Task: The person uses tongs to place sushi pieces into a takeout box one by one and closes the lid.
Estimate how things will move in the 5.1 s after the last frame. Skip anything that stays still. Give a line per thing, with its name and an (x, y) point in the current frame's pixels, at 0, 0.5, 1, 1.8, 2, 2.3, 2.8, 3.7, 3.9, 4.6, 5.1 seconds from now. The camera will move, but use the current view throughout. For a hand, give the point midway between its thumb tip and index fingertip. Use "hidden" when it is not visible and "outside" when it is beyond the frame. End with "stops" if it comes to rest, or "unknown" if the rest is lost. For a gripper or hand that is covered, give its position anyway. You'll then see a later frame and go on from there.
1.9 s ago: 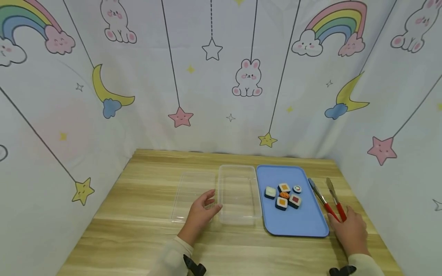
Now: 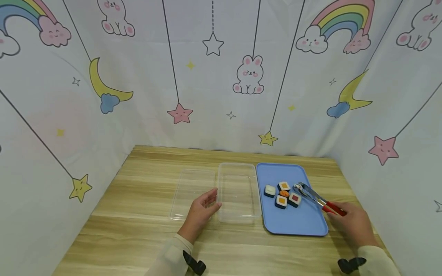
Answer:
red-handled metal tongs: (322, 202) (318, 193) (293, 177) (250, 178) (248, 178) (246, 178) (252, 174) (321, 194) (326, 204) (325, 214) (326, 213)
small round sushi roll: (297, 187) (293, 177) (265, 163) (226, 177) (225, 179) stops
right hand: (323, 207) (320, 199) (294, 181) (252, 181) (248, 181) (248, 181) (253, 177) (321, 197) (328, 207) (327, 217) (329, 216)

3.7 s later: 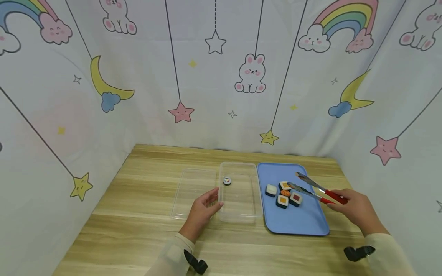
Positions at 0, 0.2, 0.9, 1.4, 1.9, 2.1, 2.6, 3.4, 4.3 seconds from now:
red-handled metal tongs: (323, 194) (328, 204) (326, 213) (327, 212) (328, 200) (325, 193) (299, 177) (262, 175) (260, 173)
square sushi with red center: (296, 199) (296, 199) (296, 199) (298, 197) (298, 184) (294, 177) (268, 166) (235, 173) (240, 178)
right hand: (322, 197) (329, 206) (328, 217) (330, 216) (330, 205) (326, 197) (300, 180) (263, 177) (262, 176)

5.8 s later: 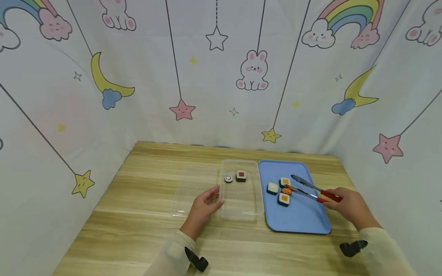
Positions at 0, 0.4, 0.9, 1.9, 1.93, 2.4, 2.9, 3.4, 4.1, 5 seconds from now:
red-handled metal tongs: (318, 194) (315, 194) (315, 195) (294, 179) (293, 178) (272, 178) (259, 182) (254, 183) (268, 174) (323, 198)
square sushi with orange center: (285, 182) (285, 182) (285, 180) (261, 166) (260, 166) (239, 172) (230, 183) (227, 188) stops
right hand: (318, 197) (315, 197) (316, 197) (295, 182) (294, 181) (275, 180) (261, 185) (255, 185) (270, 177) (324, 200)

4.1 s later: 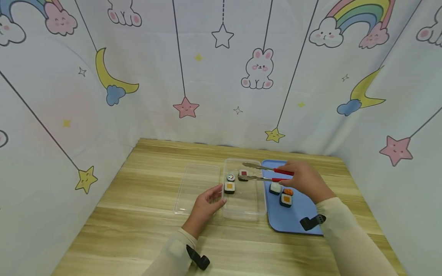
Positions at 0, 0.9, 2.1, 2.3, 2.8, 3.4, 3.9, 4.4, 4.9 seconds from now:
red-handled metal tongs: (271, 174) (327, 199) (323, 203) (323, 202) (317, 189) (273, 180) (265, 180) (264, 182) (272, 176)
small orange roe sushi: (288, 192) (288, 192) (289, 191) (290, 189) (282, 174) (241, 176) (235, 179) (238, 181) (239, 182)
right hand: (273, 177) (327, 202) (323, 207) (325, 206) (318, 192) (274, 183) (266, 184) (266, 185) (274, 178)

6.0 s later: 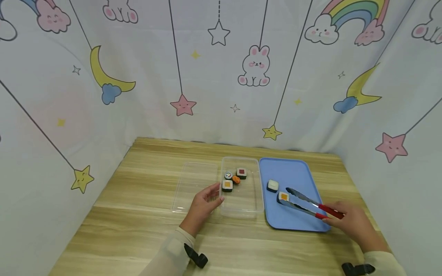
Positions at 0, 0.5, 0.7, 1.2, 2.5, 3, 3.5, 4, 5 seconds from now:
red-handled metal tongs: (316, 210) (315, 210) (317, 207) (309, 191) (253, 193) (258, 190) (296, 184) (307, 199) (307, 195)
square sushi with orange center: (283, 198) (284, 197) (286, 192) (275, 177) (226, 200) stops
right hand: (316, 212) (316, 213) (318, 209) (310, 193) (254, 194) (260, 190) (296, 187) (307, 201) (307, 198)

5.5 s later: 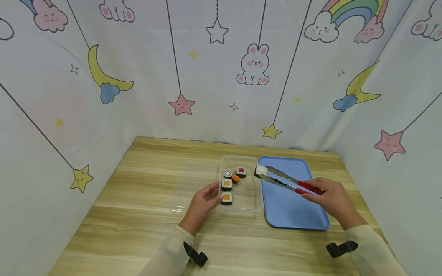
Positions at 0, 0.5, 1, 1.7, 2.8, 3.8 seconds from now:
red-handled metal tongs: (296, 186) (275, 186) (265, 185) (296, 167) (335, 197) (337, 201)
square sushi with pale top: (261, 171) (241, 185) (238, 191) (243, 192) stops
left hand: (218, 188) (218, 188) (218, 188) (218, 188) (198, 178) (185, 180)
right hand: (297, 188) (277, 188) (268, 186) (296, 171) (334, 191) (198, 180)

